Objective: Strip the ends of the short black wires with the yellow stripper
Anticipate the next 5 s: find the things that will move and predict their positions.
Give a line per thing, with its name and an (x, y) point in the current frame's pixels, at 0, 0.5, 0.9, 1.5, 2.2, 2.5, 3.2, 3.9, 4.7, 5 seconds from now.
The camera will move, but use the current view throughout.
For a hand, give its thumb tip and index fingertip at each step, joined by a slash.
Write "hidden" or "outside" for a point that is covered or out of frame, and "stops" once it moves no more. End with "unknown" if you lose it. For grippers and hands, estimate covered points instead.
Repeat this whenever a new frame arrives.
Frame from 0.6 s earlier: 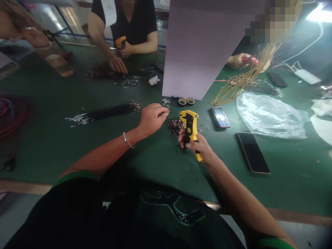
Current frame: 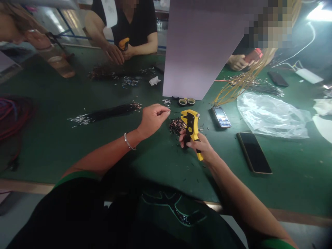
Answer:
yellow wire stripper: (192, 129) (191, 129) (192, 129) (194, 128) (192, 128) (185, 130) (180, 134) (178, 134) (187, 133) (187, 132)
short black wire: (173, 112) (173, 115) (173, 117) (177, 126) (181, 128) (179, 130) hidden hidden (181, 130) (181, 130)
left hand: (167, 111)/(170, 114) (168, 115)/(172, 117) (168, 117)/(172, 118) (172, 125)/(174, 129) (177, 128)/(179, 132) (179, 131)/(184, 132) (182, 134)/(176, 137) (180, 133)/(174, 135) (181, 132)/(180, 133) (181, 133)/(181, 133)
right hand: (186, 144)/(182, 133) (188, 145)/(181, 131) (189, 147)/(181, 132) (190, 145)/(182, 131) (187, 146)/(182, 135) (185, 146)/(184, 134) (185, 144)/(188, 127) (183, 145)/(187, 128) (181, 149)/(179, 144) (183, 149)/(179, 139)

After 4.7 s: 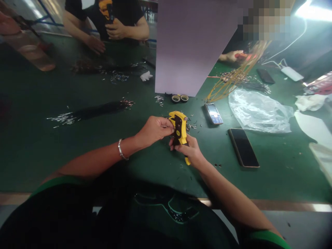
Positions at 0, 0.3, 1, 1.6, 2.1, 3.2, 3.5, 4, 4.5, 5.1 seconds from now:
yellow wire stripper: (180, 131) (181, 130) (181, 131) (177, 130) (177, 128) (177, 126) (177, 125) (180, 127) (191, 125) (182, 127)
short black wire: (174, 129) (174, 128) (174, 128) (172, 127) (170, 125) (168, 122) (169, 122) (166, 118) (158, 108) (151, 116)
left hand: (174, 131)/(173, 132) (174, 131)/(174, 131) (173, 130)/(173, 132) (170, 128)/(171, 131) (169, 127)/(170, 130) (167, 121)/(167, 125) (166, 121)/(166, 124) (164, 117)/(164, 119) (156, 108)/(157, 109) (151, 115)/(152, 115)
right hand: (175, 148)/(173, 143) (177, 148)/(173, 138) (175, 147)/(173, 141) (173, 145)/(171, 137) (172, 145)/(171, 138) (171, 136)/(172, 136) (171, 136)/(172, 136) (174, 138)/(174, 135) (182, 137)/(181, 130) (174, 141)/(174, 132)

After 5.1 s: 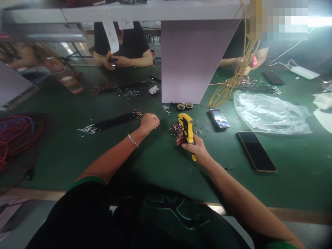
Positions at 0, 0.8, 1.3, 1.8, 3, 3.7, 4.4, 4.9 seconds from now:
yellow wire stripper: (188, 131) (197, 127) (189, 132) (186, 136) (185, 139) (184, 139) (182, 139) (182, 136)
short black wire: (159, 124) (172, 128) (170, 119) (171, 122) (171, 125) (170, 126) (170, 124) (172, 123)
left hand: (159, 123)/(160, 123) (170, 128)/(171, 129) (167, 119)/(169, 120) (168, 122)/(169, 123) (168, 126)/(169, 126) (168, 127)/(169, 127) (170, 125)/(169, 125) (169, 122)/(170, 123)
right hand: (181, 145)/(181, 137) (189, 139)/(187, 133) (185, 146)/(181, 139) (185, 154)/(177, 144) (183, 155)/(177, 148) (181, 154)/(178, 149) (178, 154)/(178, 149) (176, 151)/(177, 147)

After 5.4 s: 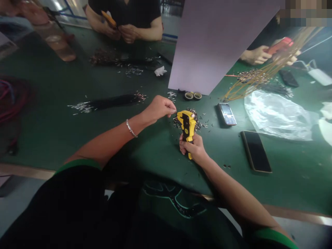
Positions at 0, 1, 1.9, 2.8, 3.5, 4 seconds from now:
yellow wire stripper: (188, 129) (196, 126) stops
short black wire: (177, 112) (179, 107) (181, 111) (185, 121) (188, 125) (188, 125)
left hand: (174, 111)/(175, 113) (175, 105)/(177, 108) (177, 109)/(180, 112) (179, 122)/(181, 127) (183, 125)/(184, 130) (184, 126)/(184, 132)
right hand: (179, 143)/(181, 139) (187, 142)/(186, 132) (187, 143)/(182, 131) (187, 141)/(184, 131) (186, 141)/(185, 135) (186, 141)/(186, 136)

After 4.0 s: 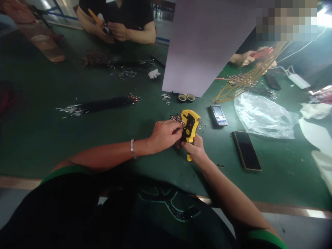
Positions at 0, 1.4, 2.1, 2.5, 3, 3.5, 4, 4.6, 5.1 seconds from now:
yellow wire stripper: (190, 129) (190, 128) (193, 127) (203, 124) (207, 122) (206, 122) (200, 124) (195, 123) (196, 123)
short black wire: (183, 128) (181, 125) (178, 122) (181, 131) (179, 131) (178, 129) (176, 119) (173, 114) (149, 79)
left hand: (179, 128)/(179, 134) (177, 124)/(178, 128) (175, 122)/(176, 123) (179, 130)/(179, 135) (177, 130)/(178, 133) (176, 129)/(177, 132) (173, 119)/(174, 122) (169, 115)/(173, 116) (144, 80)/(146, 80)
right hand: (182, 143)/(181, 139) (182, 141)/(183, 136) (185, 141)/(183, 132) (193, 137)/(190, 124) (196, 136)/(194, 125) (195, 137)/(192, 127) (188, 136)/(189, 127) (186, 139)/(185, 127) (188, 138)/(187, 128)

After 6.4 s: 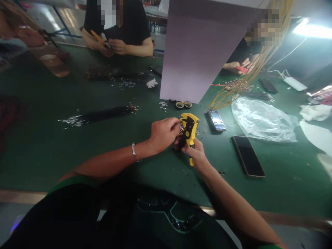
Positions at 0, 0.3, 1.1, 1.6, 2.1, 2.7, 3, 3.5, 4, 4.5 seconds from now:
short black wire: (181, 122) (181, 123) (179, 124) (182, 128) (183, 129) (180, 129) (177, 129) (180, 130) stops
left hand: (176, 124)/(179, 126) (176, 125)/(179, 126) (176, 126)/(179, 129) (178, 130)/(181, 134) (179, 132)/(183, 136) (179, 133)/(183, 136) (178, 134)/(186, 135) (178, 132)/(182, 137) (178, 134)/(184, 139) (177, 133)/(180, 134)
right hand: (181, 149)/(178, 138) (181, 150)/(178, 139) (184, 150)/(180, 137) (183, 149)/(183, 145) (182, 149)/(183, 146) (182, 147)/(182, 139) (182, 146)/(184, 132) (181, 148)/(181, 144) stops

